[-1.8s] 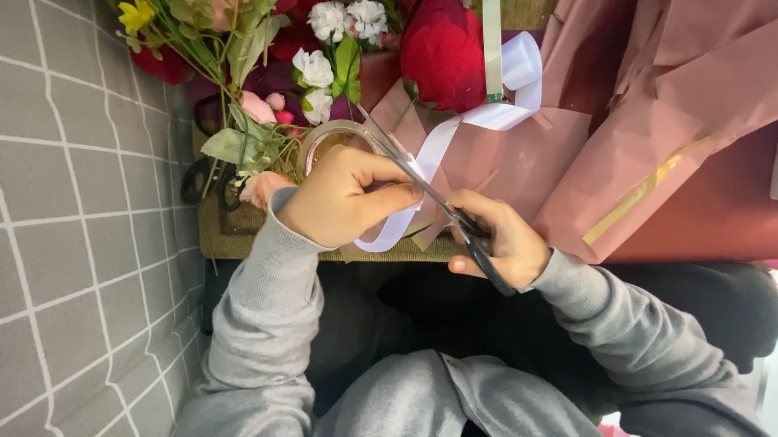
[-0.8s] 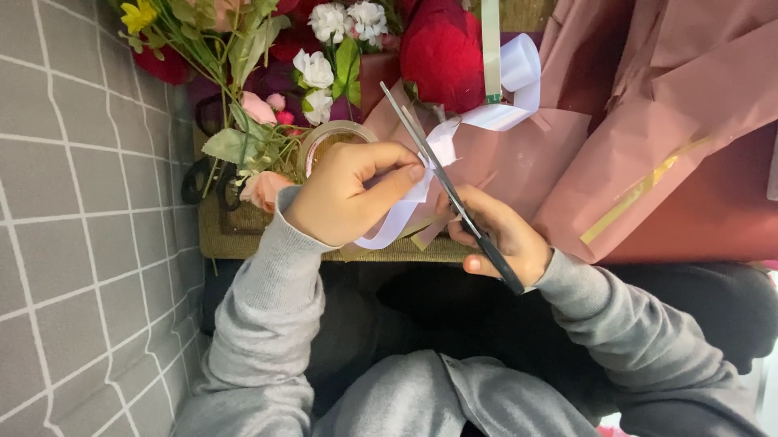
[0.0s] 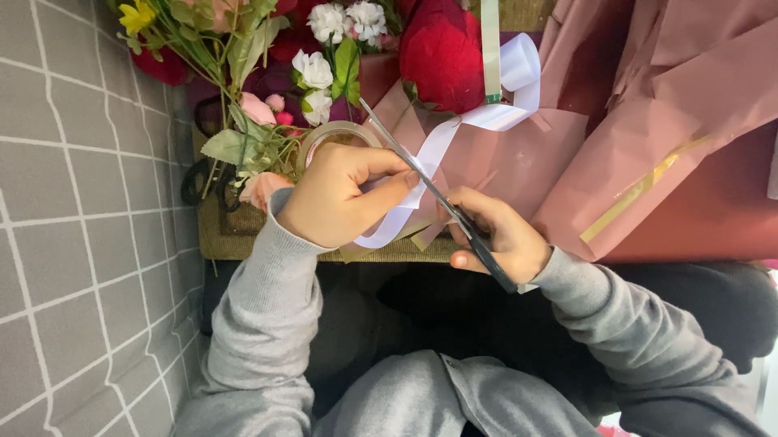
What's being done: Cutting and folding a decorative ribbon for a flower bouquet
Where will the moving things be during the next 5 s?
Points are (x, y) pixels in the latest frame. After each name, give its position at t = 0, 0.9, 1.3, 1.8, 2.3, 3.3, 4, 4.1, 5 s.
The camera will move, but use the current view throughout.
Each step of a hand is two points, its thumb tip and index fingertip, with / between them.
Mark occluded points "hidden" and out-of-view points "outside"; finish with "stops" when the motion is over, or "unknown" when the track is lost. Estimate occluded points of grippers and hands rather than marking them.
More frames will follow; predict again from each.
black-handled scissors: (447, 206) (511, 147) (492, 148) (464, 155) (452, 152) (428, 173) (413, 156) stops
white satin ribbon: (413, 192) (422, 165) (418, 154) (417, 162) (417, 175) (429, 180) (463, 195) (465, 197) (433, 164)
left hand: (407, 178)/(418, 196) (436, 139)/(440, 132) (441, 137)/(439, 120) (441, 152)/(436, 130) (433, 158)/(430, 154) (445, 164)/(438, 165) (473, 190)/(473, 197) (471, 195)/(471, 203) (427, 171)/(413, 178)
right hand: (446, 257)/(435, 221) (490, 181)/(481, 138) (469, 193)/(469, 140) (446, 216)/(462, 146) (446, 222)/(463, 152) (445, 217)/(448, 176) (475, 205)/(458, 195) (476, 203)/(459, 206) (621, 252)/(621, 236)

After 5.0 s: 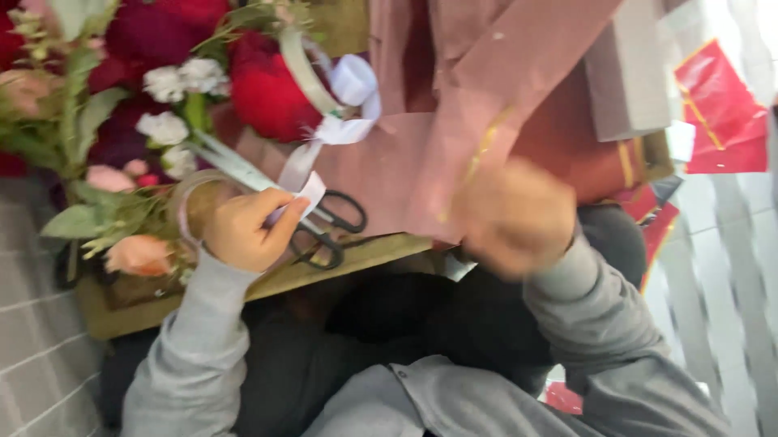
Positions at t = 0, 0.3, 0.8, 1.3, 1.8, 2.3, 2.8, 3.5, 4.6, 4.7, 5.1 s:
white satin ribbon: (306, 194) (307, 200) (308, 202) (306, 201) (314, 202) (337, 206) (355, 194) (362, 160) (299, 145) (290, 150) (258, 140)
pink paper bouquet wrap with gold trim: (511, 67) (511, 67) (494, 77) (499, 68) (512, 60) (491, 34) stops
left hand: (302, 203)/(291, 212) (299, 201)/(290, 212) (300, 205)/(290, 216) (300, 207)/(290, 210) (307, 208)/(300, 210) (332, 212)/(327, 220) (328, 214)/(326, 222) (323, 207)/(327, 198) (302, 238)/(286, 240) (303, 214)/(293, 231) (260, 172)/(275, 187)
right hand: (467, 228)/(460, 215) (479, 175)/(478, 150) (438, 222)/(441, 172) (436, 248)/(431, 201) (445, 212)/(450, 139) (361, 220)/(350, 155) (397, 158)/(392, 146) (461, 106)/(495, 48) (296, 104)/(277, 99) (289, 112)/(271, 108) (341, 234)/(317, 146)

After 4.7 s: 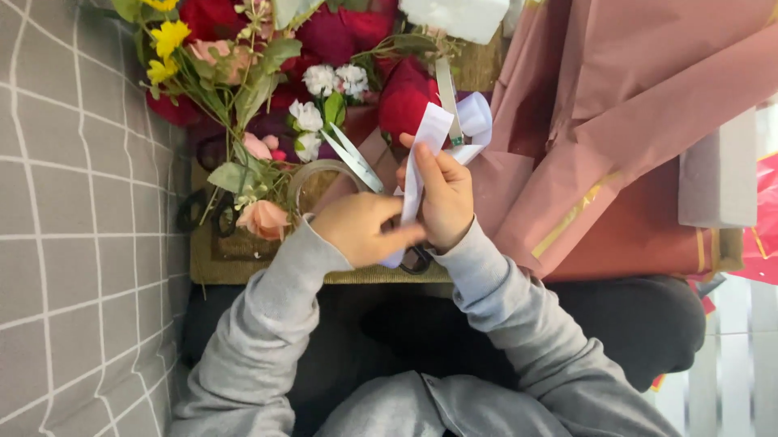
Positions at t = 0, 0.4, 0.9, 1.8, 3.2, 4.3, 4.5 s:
white satin ribbon: (416, 176) (395, 162) (430, 176) (426, 158) (378, 149) (415, 127) (430, 119)
pink paper bouquet wrap with gold trim: (632, 112) (632, 112) (590, 109) (626, 117) (626, 132) stops
left hand: (416, 231)/(396, 242) (390, 188)/(393, 202) (451, 203)/(459, 211) (537, 235)/(519, 201) (394, 135)/(363, 83) (401, 152)/(397, 178) (400, 149)/(397, 189)
right hand: (423, 146)/(406, 138) (464, 258)/(472, 185) (551, 193)/(548, 197) (574, 208)/(670, 172) (384, 116)/(394, 122) (454, 100)/(449, 118) (398, 121)/(405, 150)

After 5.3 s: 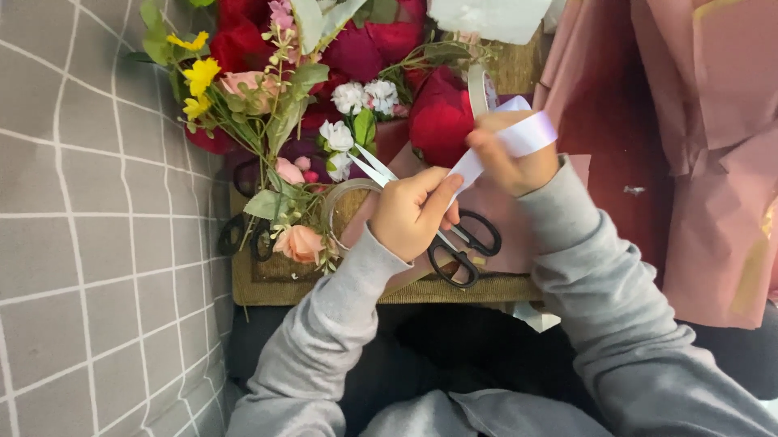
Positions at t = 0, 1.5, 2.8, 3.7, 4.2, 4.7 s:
white satin ribbon: (480, 158) (464, 177) (455, 148) (446, 204) (477, 203) (489, 208)
left hand: (455, 184)/(465, 190) (461, 205)/(453, 180) (453, 160)/(446, 136) (440, 174)/(439, 182) (472, 175)/(463, 181) (482, 177)/(478, 192)
right hand: (472, 135)/(492, 158) (461, 138)/(489, 174) (439, 155)/(446, 163) (445, 158)/(452, 183) (476, 161)/(490, 195) (494, 163)/(506, 200)

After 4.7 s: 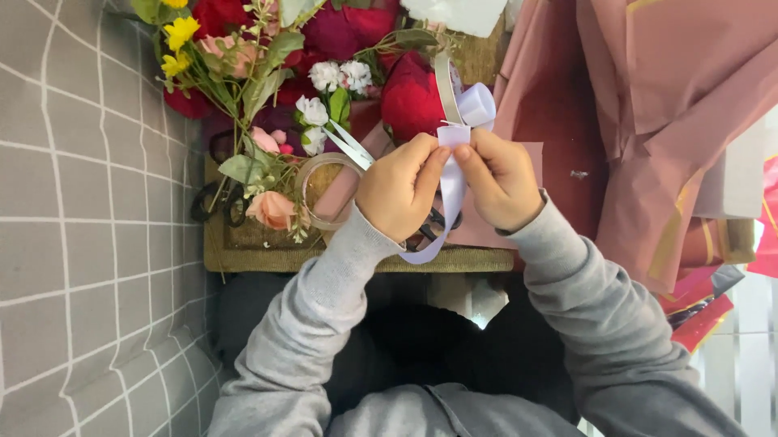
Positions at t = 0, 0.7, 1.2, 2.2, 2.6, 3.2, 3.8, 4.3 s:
left hand: (446, 150)/(444, 168) (431, 153)/(426, 182) (439, 173)/(434, 167) (438, 187)/(427, 198) (446, 185)/(442, 211) (448, 188)/(444, 218) (449, 190)/(441, 223) (452, 191)/(448, 224)
right hand: (458, 141)/(468, 177) (451, 153)/(450, 177) (443, 173)/(452, 184) (440, 175)/(436, 186) (452, 171)/(439, 196) (468, 183)/(457, 203) (459, 178)/(455, 207) (467, 191)/(458, 210)

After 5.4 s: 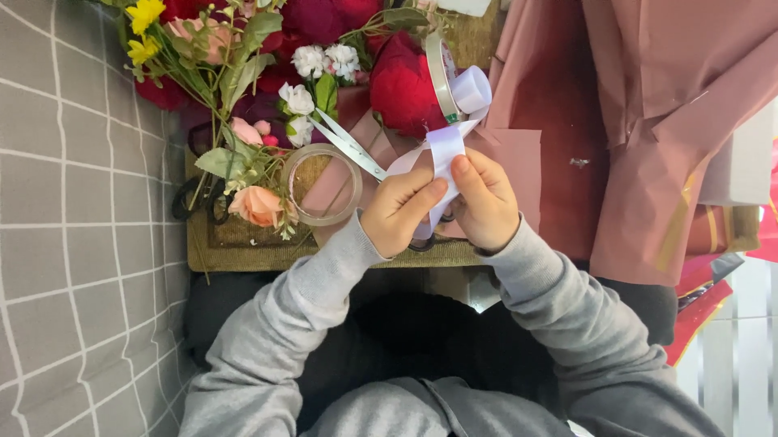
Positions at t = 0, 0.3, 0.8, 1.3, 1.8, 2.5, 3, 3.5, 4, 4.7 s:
white satin ribbon: (445, 164) (435, 161) (437, 161) (443, 168) (435, 167) (478, 156) (495, 155) (478, 156) (451, 206) (431, 175)
left hand: (446, 182)/(426, 223) (433, 169)/(442, 196) (427, 170)/(440, 200) (444, 178)/(426, 222) (425, 165)/(429, 205) (421, 203)/(424, 198) (425, 200)/(417, 207) (439, 198)/(448, 181) (449, 199)/(452, 180) (416, 179)/(436, 147)
right hand: (463, 156)/(441, 185) (441, 171)/(446, 199) (435, 172)/(428, 204) (460, 174)/(445, 203) (436, 182)/(442, 199) (516, 109)/(492, 117) (591, 90)/(560, 92) (516, 115)/(514, 100) (465, 187)/(473, 147) (400, 273)/(382, 236)

